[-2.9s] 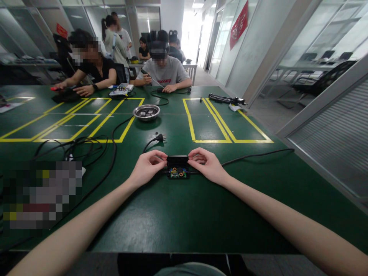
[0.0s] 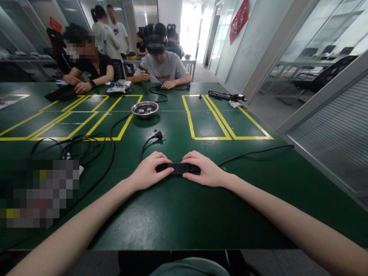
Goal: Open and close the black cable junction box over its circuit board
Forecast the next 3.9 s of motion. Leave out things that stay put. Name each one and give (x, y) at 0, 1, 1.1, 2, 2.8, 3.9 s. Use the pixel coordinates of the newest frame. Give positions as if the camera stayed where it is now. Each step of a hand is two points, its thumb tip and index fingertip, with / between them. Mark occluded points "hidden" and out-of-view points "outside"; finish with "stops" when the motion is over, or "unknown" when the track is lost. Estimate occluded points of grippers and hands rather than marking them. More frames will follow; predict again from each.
left hand: (173, 170)/(173, 167) (180, 179)/(170, 173) (179, 179)/(171, 172) (180, 180)/(177, 170) (180, 179)/(180, 168) (179, 173)/(183, 161)

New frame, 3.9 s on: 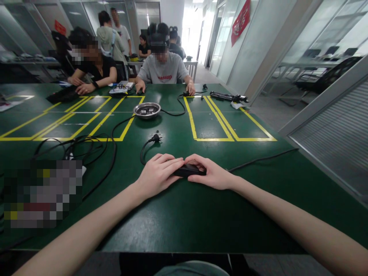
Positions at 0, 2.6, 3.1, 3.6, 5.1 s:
black junction box cover: (187, 169) hidden (259, 136) (235, 135) (182, 161)
black junction box base: (187, 173) hidden (261, 139) (238, 139) (186, 187)
circuit board with black power cable: (187, 171) hidden (271, 135) (245, 136) (188, 183)
left hand: (182, 174)/(185, 162) (178, 183)/(184, 176) (177, 184)/(184, 177) (178, 183)/(185, 177) (168, 179)/(171, 177)

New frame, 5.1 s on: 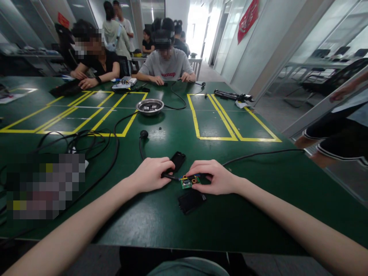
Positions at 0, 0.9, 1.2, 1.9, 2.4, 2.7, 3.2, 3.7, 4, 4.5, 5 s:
black junction box cover: (178, 160) (178, 160) (178, 160) (178, 160) (178, 160) (184, 156) stops
circuit board with black power cable: (190, 181) (189, 172) (189, 173) (188, 172) (186, 170) (185, 168) (186, 168) (186, 167) (185, 167) (187, 180) (186, 174)
left hand: (169, 177)/(173, 174) (172, 173)/(170, 174) (174, 174)/(167, 180) (173, 174)/(176, 172) (177, 170)/(180, 162) (177, 169)/(178, 156) (178, 171)/(176, 154) (176, 171)/(178, 153) (172, 168)/(171, 168) (170, 179)/(169, 181) (171, 175)/(169, 177)
right hand: (192, 186)/(186, 180) (191, 179)/(182, 168) (191, 180)/(183, 170) (192, 180)/(183, 166) (192, 180)/(182, 165) (190, 181)/(182, 159) (187, 179)/(184, 159) (188, 174)/(185, 155) (200, 157)/(208, 166) (199, 167)/(213, 175) (199, 166)/(209, 175)

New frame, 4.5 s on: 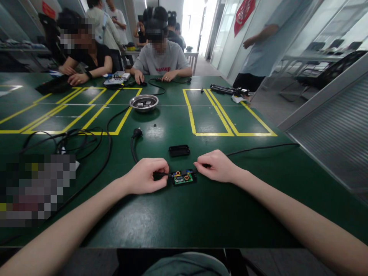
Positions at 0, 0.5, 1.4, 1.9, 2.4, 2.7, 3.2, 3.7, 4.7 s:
black junction box cover: (179, 151) (179, 151) (179, 151) (179, 151) (179, 151) (179, 151) (180, 153) (180, 159) (181, 160)
left hand: (165, 177)/(164, 179) (166, 173)/(164, 175) (168, 172)/(167, 176) (168, 172)/(167, 176) (168, 170)/(167, 176) (170, 169)/(165, 175) (168, 161)/(173, 159) (170, 163)/(172, 158) (170, 162)/(174, 156)
right hand: (194, 164)/(208, 171) (195, 163)/(205, 172) (191, 163)/(193, 168) (191, 163)/(183, 161) (191, 161)/(183, 158) (192, 161)/(186, 158) (190, 157)/(188, 156) (188, 161)/(186, 155) (189, 160)/(188, 155)

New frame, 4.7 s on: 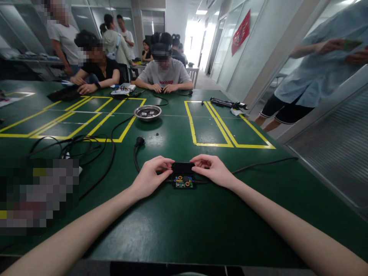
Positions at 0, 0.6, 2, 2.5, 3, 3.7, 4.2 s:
black junction box cover: (183, 169) (184, 169) (186, 179) stops
left hand: (172, 171)/(176, 165) (168, 164)/(175, 166) (176, 187)/(180, 176) (179, 186)/(178, 181) (180, 185)/(178, 178) (187, 188)/(182, 178) (185, 188)/(182, 177)
right hand: (191, 169)/(189, 165) (192, 167)/(192, 166) (194, 188)/(182, 178) (189, 186)/(181, 178) (186, 187)/(188, 179) (186, 188)/(189, 180) (185, 188)/(186, 178)

